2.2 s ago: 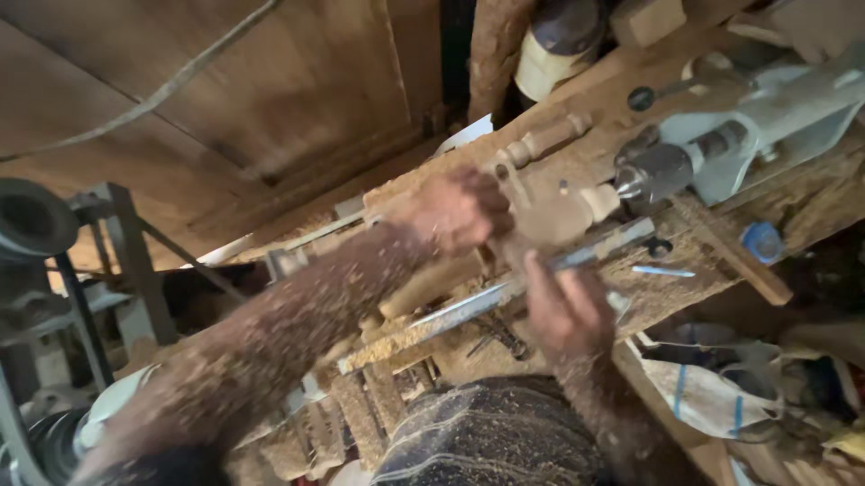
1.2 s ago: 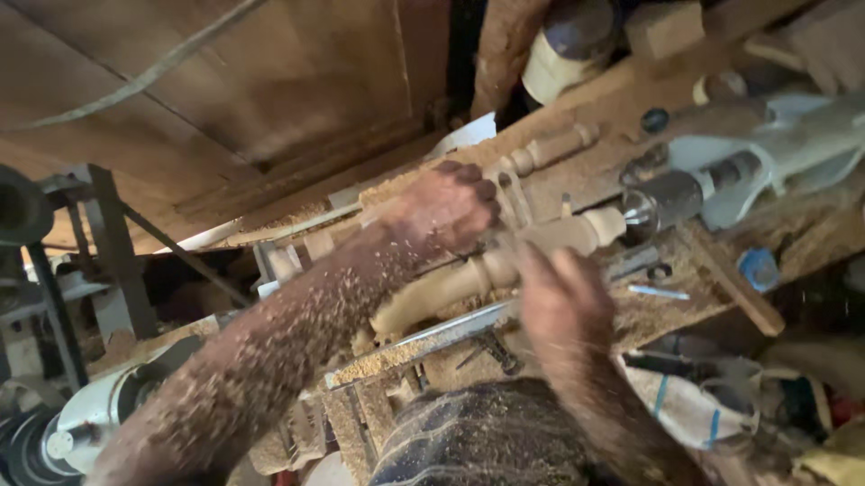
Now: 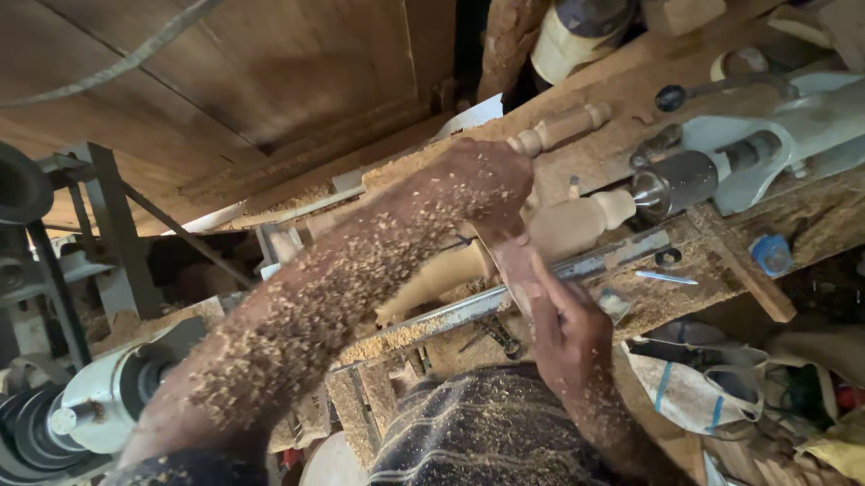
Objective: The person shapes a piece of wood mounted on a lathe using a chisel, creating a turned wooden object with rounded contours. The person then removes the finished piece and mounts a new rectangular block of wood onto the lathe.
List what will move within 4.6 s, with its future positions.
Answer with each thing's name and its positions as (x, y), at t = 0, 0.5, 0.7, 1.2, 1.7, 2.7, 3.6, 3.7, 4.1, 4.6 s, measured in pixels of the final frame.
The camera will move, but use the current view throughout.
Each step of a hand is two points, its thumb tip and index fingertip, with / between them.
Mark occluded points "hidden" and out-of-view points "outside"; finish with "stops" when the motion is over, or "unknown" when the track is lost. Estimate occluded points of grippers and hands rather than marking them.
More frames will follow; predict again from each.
reddish sandpaper strip: (514, 263) (502, 251) (501, 251) (572, 244) (538, 237) (542, 258) (477, 275) (474, 279) (506, 267) (513, 276)
left hand: (514, 245)/(502, 209) (516, 232)/(499, 207) (515, 228)/(498, 208) (558, 210)/(552, 181) (533, 208)/(533, 186) (505, 226)/(517, 217) (437, 243)/(445, 239) (424, 231)/(431, 227) (470, 256)/(474, 249) (483, 255)/(466, 244)
right hand: (533, 295)/(536, 257) (523, 283)/(523, 251) (522, 279)/(521, 250) (573, 266)/(595, 271) (541, 248)/(562, 262) (554, 283)/(558, 268) (494, 289)/(489, 256) (492, 298)/(481, 262) (513, 298)/(509, 261) (510, 278)/(535, 282)

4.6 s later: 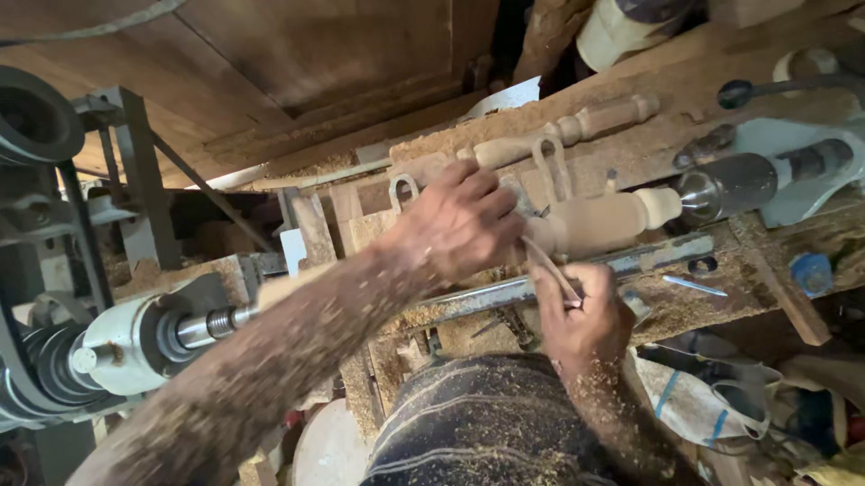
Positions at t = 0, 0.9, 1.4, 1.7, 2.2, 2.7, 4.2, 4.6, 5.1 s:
reddish sandpaper strip: (545, 263) (576, 240) (543, 257) (533, 264) (551, 232) (566, 248) (547, 247) (563, 237) (573, 240)
left hand: (517, 238)/(500, 225) (565, 200)/(564, 189) (516, 229)/(519, 227) (502, 243)/(513, 234) (530, 222)/(547, 215) (530, 204)/(539, 203) (517, 216)/(512, 210) (545, 204)/(541, 191) (556, 199)/(555, 188)
right hand: (542, 265)/(567, 271) (568, 258)/(591, 267) (552, 283)/(553, 246) (547, 286)/(540, 244) (560, 277)/(564, 233) (570, 275)/(575, 245) (541, 259)/(563, 263) (556, 254)/(584, 257) (568, 268)/(593, 267)

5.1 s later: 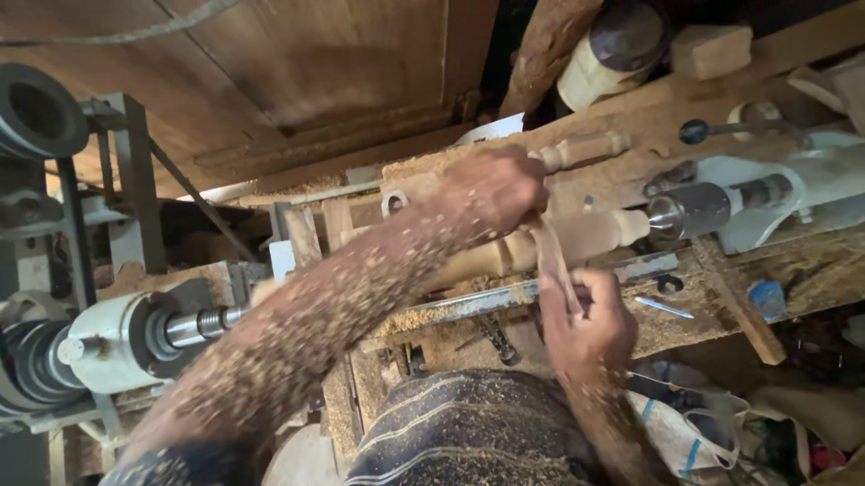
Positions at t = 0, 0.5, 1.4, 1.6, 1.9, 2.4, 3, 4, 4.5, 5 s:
reddish sandpaper strip: (551, 257) (564, 262) (583, 277) (563, 270) (568, 274) (534, 261) (538, 262) (574, 236) (553, 248) (545, 250)
left hand: (536, 218)/(536, 208) (520, 239)/(553, 155) (522, 239)/(536, 225) (530, 230)/(551, 199) (546, 237)/(558, 218) (481, 211)/(502, 218) (504, 259)/(515, 251) (550, 203)/(550, 193) (541, 219)/(540, 210) (515, 268)/(536, 249)
right hand: (547, 283)/(570, 282) (581, 306)/(614, 257) (578, 320)/(627, 279) (592, 320)/(602, 287) (565, 326)/(591, 277) (543, 297)/(550, 252) (544, 303)/(547, 276) (584, 269)/(595, 248) (557, 263)/(583, 271) (561, 283)/(569, 267)

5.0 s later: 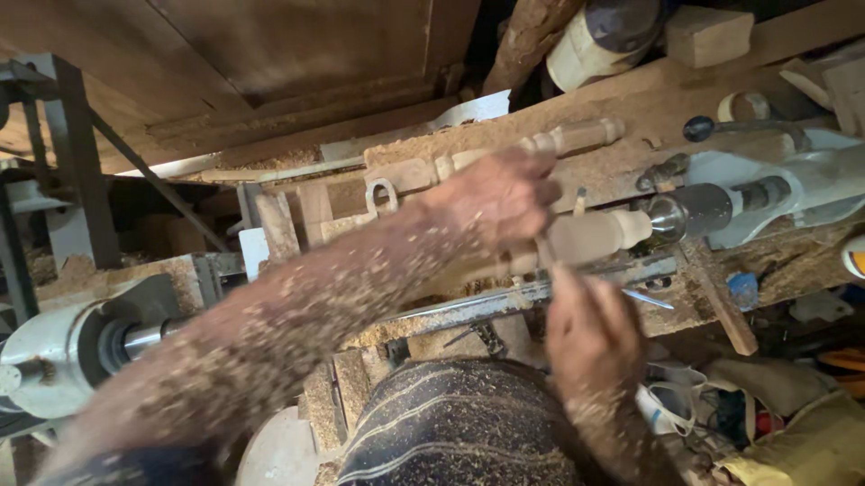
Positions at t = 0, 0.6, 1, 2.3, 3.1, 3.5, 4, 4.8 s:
reddish sandpaper strip: (545, 250) (529, 239) (556, 266) (512, 242) (469, 269) (530, 269) (533, 253) (394, 266)
left hand: (517, 273)/(541, 254) (523, 195)/(534, 191) (528, 223)/(532, 226) (489, 220)/(501, 219) (447, 259)/(449, 246) (505, 247)/(503, 231) (506, 224)/(516, 220) (387, 233)/(386, 219)
right hand: (555, 280)/(565, 265) (542, 278)/(546, 235) (569, 295)/(577, 261) (527, 274)/(536, 243) (491, 297)/(488, 274) (520, 283)/(546, 300) (542, 276)/(548, 255) (392, 316)/(391, 288)

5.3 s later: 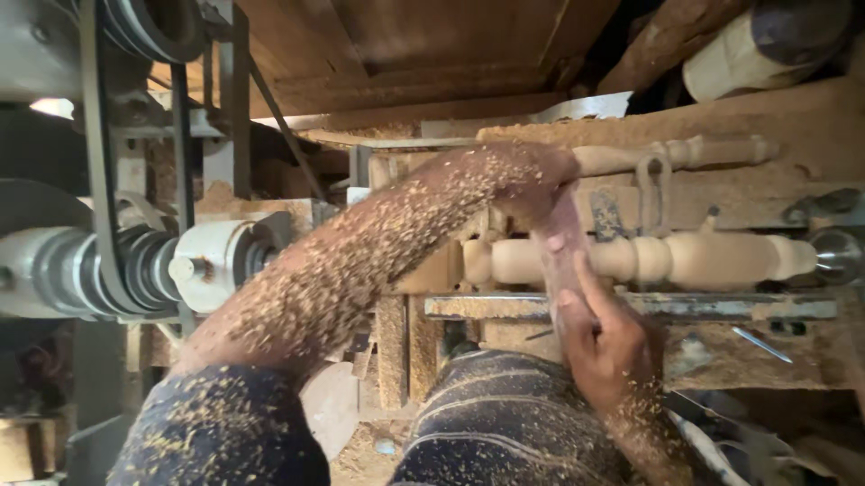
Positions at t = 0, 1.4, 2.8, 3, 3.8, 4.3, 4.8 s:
reddish sandpaper strip: (562, 254) (575, 262) (588, 260) (567, 236) (580, 242) (578, 244) (494, 234)
left hand: (551, 248)/(561, 201) (559, 232)/(560, 214) (578, 246)/(575, 226) (561, 240)/(560, 220) (567, 215)/(576, 209) (569, 224)/(571, 208) (487, 220)/(486, 209)
right hand: (567, 294)/(579, 253) (591, 308)/(599, 273) (592, 283)/(603, 245) (550, 292)/(561, 252) (553, 312)/(573, 272) (553, 312)/(570, 275) (506, 287)/(509, 253)

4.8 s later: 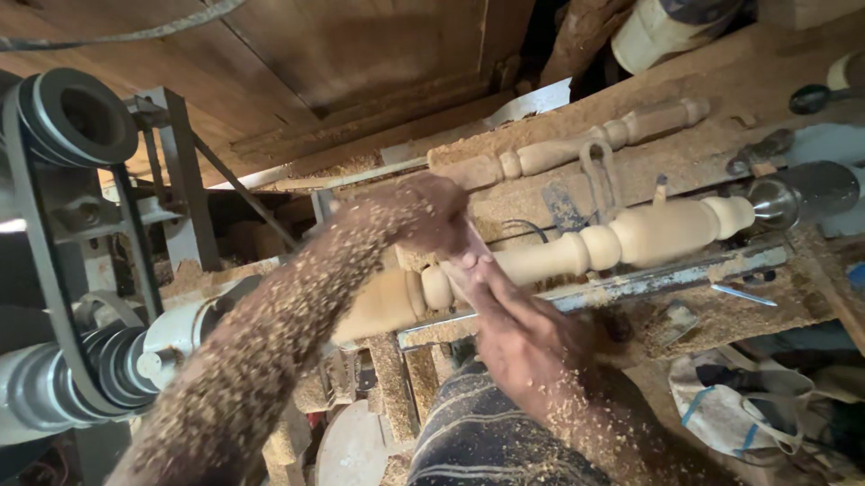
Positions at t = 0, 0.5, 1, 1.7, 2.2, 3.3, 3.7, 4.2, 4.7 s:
reddish sandpaper strip: (468, 259) (549, 251) (521, 247) (554, 245) (497, 279) (412, 290) (417, 288) (450, 279) (442, 278)
left hand: (457, 248)/(455, 236) (529, 233)/(534, 222) (492, 241)/(489, 230) (530, 238)/(528, 221) (471, 251)/(464, 209) (379, 277)/(406, 252) (383, 274)/(399, 255) (437, 242)/(417, 228) (433, 230)/(437, 219)
right hand: (492, 309)/(486, 275) (552, 323)/(555, 284) (518, 299)/(518, 269) (550, 298)/(553, 261) (497, 314)/(525, 290) (431, 316)/(415, 294) (434, 311)/(416, 288) (453, 290)/(467, 275) (435, 297)/(455, 299)

